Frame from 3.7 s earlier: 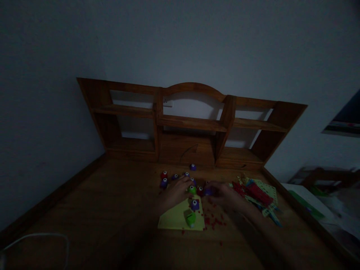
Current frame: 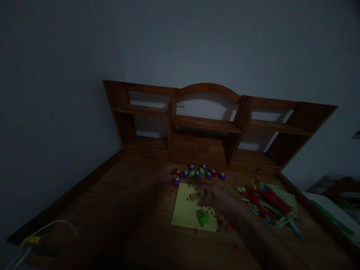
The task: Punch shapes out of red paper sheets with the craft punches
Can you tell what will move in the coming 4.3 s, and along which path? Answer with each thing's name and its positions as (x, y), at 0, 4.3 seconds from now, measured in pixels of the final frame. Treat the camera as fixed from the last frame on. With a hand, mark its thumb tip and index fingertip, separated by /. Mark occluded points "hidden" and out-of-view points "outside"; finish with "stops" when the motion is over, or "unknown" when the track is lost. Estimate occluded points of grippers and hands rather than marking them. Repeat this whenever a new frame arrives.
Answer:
paper stack with yellow top sheet: (192, 207) (200, 205)
left hand: (178, 174)/(178, 172) (182, 245)/(189, 224)
right hand: (201, 204)/(196, 191) (204, 228)/(200, 213)

